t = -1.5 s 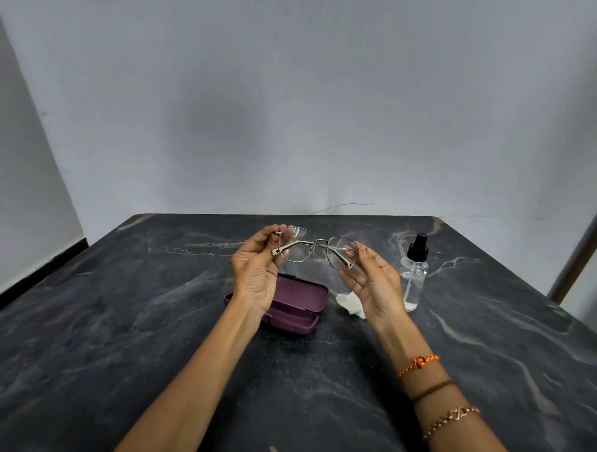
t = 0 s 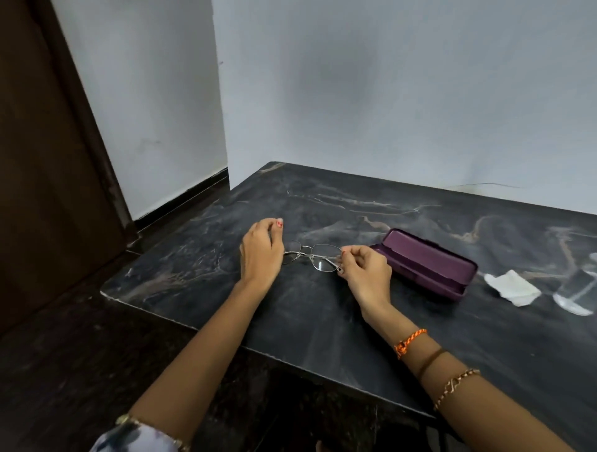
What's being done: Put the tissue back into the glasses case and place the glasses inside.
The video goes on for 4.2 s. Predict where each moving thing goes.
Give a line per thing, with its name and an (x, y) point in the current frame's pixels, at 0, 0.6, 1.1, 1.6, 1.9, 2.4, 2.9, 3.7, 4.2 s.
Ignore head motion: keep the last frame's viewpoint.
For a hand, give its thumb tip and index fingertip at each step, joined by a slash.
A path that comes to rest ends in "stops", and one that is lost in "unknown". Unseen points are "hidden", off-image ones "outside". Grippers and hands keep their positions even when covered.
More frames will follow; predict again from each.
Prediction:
white tissue: (513, 287) (513, 287) (513, 287) (513, 287) (508, 286) (527, 274) (469, 245) (428, 255) (434, 274)
left hand: (274, 218)/(276, 220) (282, 225)/(280, 235) (372, 226)/(368, 221) (454, 255)/(448, 247) (459, 261)/(450, 257) (458, 253)/(456, 252) (461, 260)/(447, 231) (393, 229)/(389, 225) (394, 251)/(389, 246)
right hand: (344, 249)/(338, 252) (345, 253)/(346, 241) (441, 238)/(436, 227) (506, 273)/(505, 267) (495, 282)/(497, 279) (526, 260)/(521, 270) (463, 237)/(464, 239) (458, 265)/(459, 265) (460, 282)/(465, 274)

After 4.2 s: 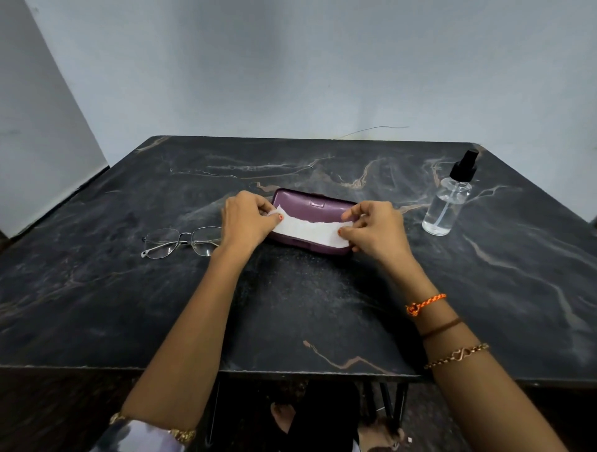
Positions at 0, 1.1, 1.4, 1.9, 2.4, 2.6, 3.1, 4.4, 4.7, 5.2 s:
metal-framed eyeglasses: (185, 241) (185, 241) (185, 241) (185, 241) (185, 241) (185, 241) (185, 241) (193, 229) (280, 190) (323, 217)
white tissue: (312, 230) (322, 238) stops
left hand: (280, 214)/(275, 209) (288, 230)/(290, 227) (282, 227)/(286, 226) (284, 226)/(288, 224) (289, 219)/(290, 217) (291, 213)/(292, 206) (231, 193)/(246, 165) (133, 234)/(143, 225) (222, 195)/(229, 188) (275, 212)/(279, 207)
right hand: (342, 230)/(344, 222) (365, 232)/(347, 231) (355, 231)/(347, 229) (364, 225)/(363, 224) (346, 222)/(344, 218) (342, 214)/(346, 207) (318, 237)/(300, 222) (244, 219)/(243, 219) (330, 175)/(328, 171) (364, 207)/(361, 203)

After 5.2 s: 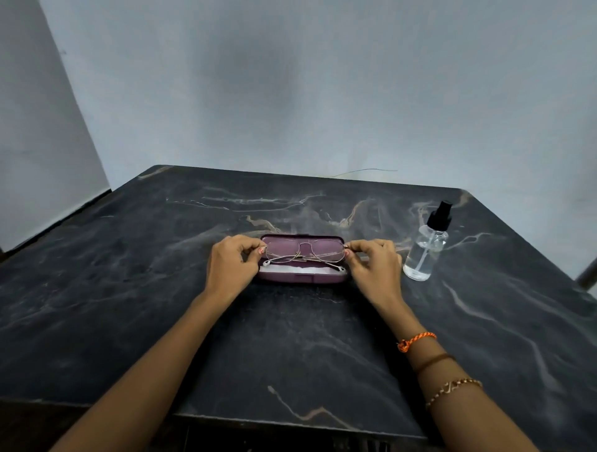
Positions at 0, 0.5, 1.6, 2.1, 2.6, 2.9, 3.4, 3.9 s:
metal-framed eyeglasses: (305, 255) (302, 265) (302, 268) (303, 270) (303, 270) (303, 270) hidden hidden
purple glasses case: (303, 258) (303, 258) (303, 258) (304, 259) (304, 263) (303, 266) (305, 272) (304, 272)
left hand: (259, 248)/(263, 243) (256, 258)/(261, 256) (261, 256)/(263, 248) (263, 263)/(264, 244) (282, 289)/(267, 222) (281, 288)/(274, 226) (283, 289)/(288, 246) (281, 283)/(292, 248)
right hand: (346, 248)/(343, 243) (346, 261)/(340, 260) (337, 260)/(339, 263) (314, 291)/(347, 225) (317, 294)/(349, 219) (318, 295)/(326, 249) (319, 294)/(317, 256) (322, 289)/(316, 254)

